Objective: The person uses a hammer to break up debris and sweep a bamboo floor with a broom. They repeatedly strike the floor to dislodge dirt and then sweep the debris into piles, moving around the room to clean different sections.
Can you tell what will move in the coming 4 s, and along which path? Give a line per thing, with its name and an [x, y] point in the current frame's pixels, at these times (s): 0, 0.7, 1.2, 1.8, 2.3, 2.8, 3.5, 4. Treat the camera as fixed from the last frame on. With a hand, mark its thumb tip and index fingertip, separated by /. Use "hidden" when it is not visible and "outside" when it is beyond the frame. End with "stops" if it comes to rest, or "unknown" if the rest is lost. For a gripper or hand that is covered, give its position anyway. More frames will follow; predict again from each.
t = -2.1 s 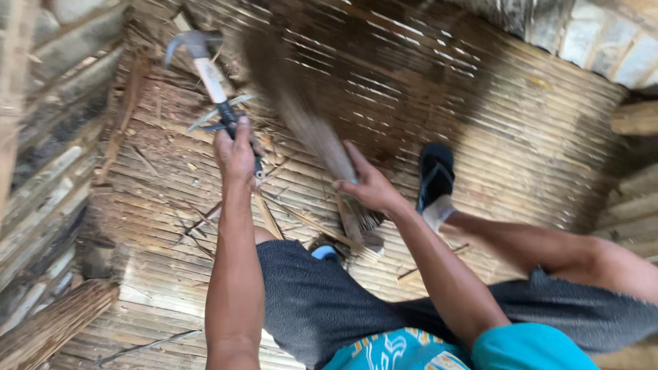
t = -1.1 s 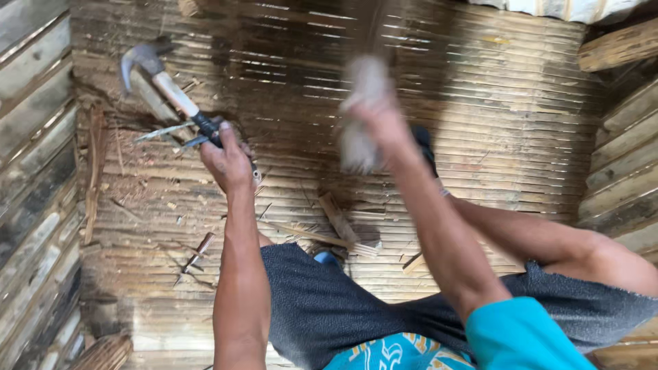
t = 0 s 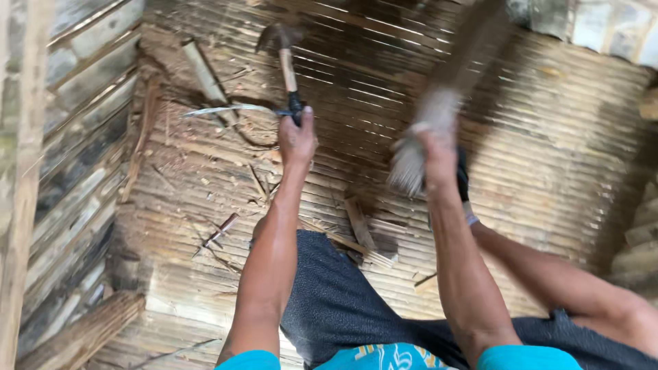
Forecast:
left hand: [309, 103]/[308, 117] [236, 138]/[240, 140] [212, 173]/[218, 167] [218, 255]/[211, 242] [264, 317]/[257, 302] [300, 347]/[291, 333] [247, 295]/[231, 286] [173, 194]/[152, 177]
right hand: [415, 127]/[410, 122] [305, 171]/[304, 126] [346, 110]/[337, 59] [346, 37]/outside [349, 52]/[323, 8] [305, 106]/[266, 70] [338, 127]/[331, 92] [370, 172]/[367, 131]

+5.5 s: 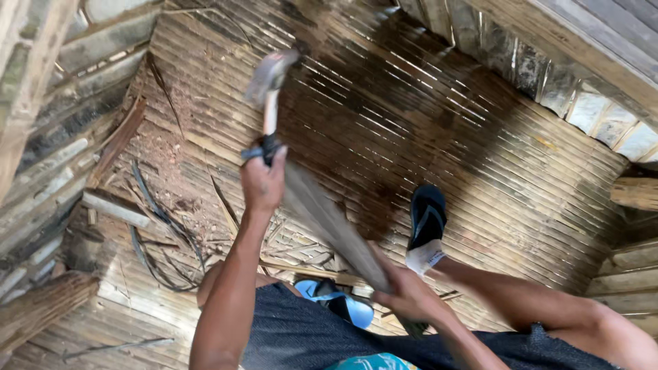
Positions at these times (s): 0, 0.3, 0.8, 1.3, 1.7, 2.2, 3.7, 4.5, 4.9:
left hand: [282, 149]/[280, 152] [255, 156]/[254, 153] [254, 155]/[248, 149] [212, 177]/[203, 168] [212, 190]/[204, 184] [195, 218]/[182, 207] [184, 245]/[170, 239] [217, 137]/[208, 134] [243, 131]/[237, 126]
right hand: [378, 295]/[376, 242] [384, 261]/[402, 217] [296, 219]/[320, 192] [372, 187]/[377, 143] [349, 169]/[344, 124] [341, 137]/[322, 94] [292, 207]/[260, 182] [380, 172]/[386, 129] [403, 168]/[412, 121]

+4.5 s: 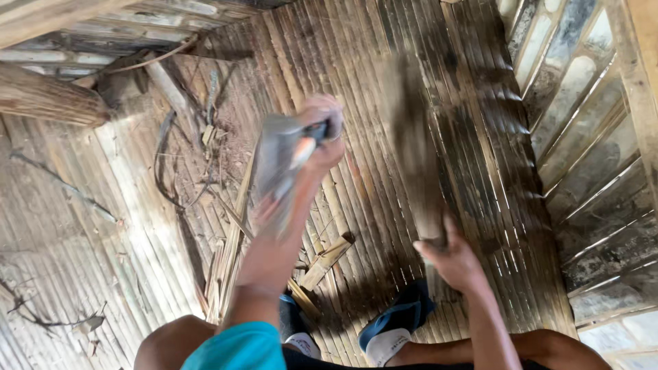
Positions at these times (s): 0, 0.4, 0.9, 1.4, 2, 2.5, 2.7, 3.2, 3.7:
left hand: [335, 109]/[331, 100] [354, 122]/[352, 114] [338, 132]/[331, 134] [308, 115]/[304, 106] [378, 86]/[368, 82] [408, 34]/[403, 28] [379, 43]/[368, 33] [329, 111]/[315, 107] [318, 175]/[301, 155]
right hand: [418, 248]/[447, 218] [439, 260]/[475, 230] [388, 261]/[410, 219] [418, 180]/[434, 126] [459, 257]/[494, 227] [449, 269]/[493, 239] [452, 252]/[501, 220] [422, 163]/[445, 126] [413, 197]/[436, 169]

